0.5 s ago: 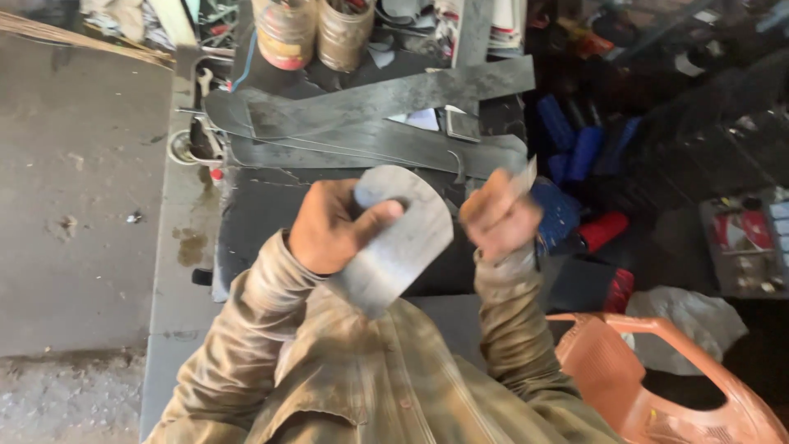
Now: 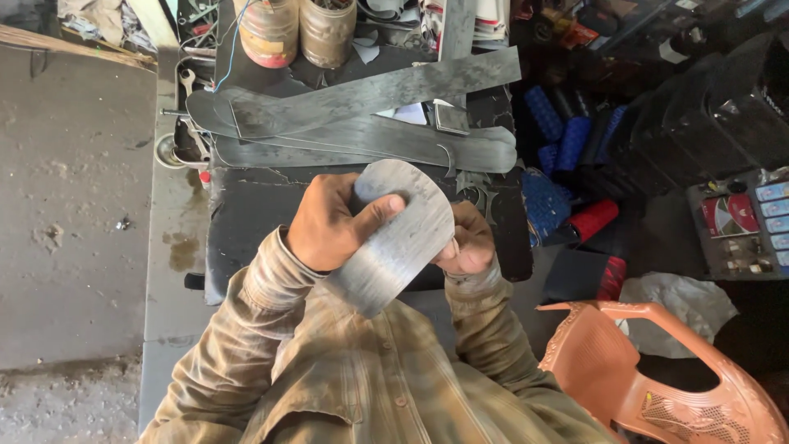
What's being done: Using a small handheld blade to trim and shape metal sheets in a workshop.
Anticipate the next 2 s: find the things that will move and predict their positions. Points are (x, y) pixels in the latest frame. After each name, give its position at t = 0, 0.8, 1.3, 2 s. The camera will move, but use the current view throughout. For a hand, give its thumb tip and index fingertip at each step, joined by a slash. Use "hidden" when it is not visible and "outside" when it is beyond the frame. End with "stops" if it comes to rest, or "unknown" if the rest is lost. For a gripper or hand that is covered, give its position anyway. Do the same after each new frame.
rounded-end metal strip: (394, 234) (399, 235) (410, 235) (428, 258)
small handheld blade: (451, 248) (508, 224) (481, 244) (548, 132)
left hand: (401, 204)/(396, 204) (406, 203)/(396, 202) (418, 200)/(409, 201) (438, 236)/(415, 227)
right hand: (451, 234)/(437, 246) (500, 226)/(489, 240) (484, 240)/(465, 236) (527, 145)/(524, 162)

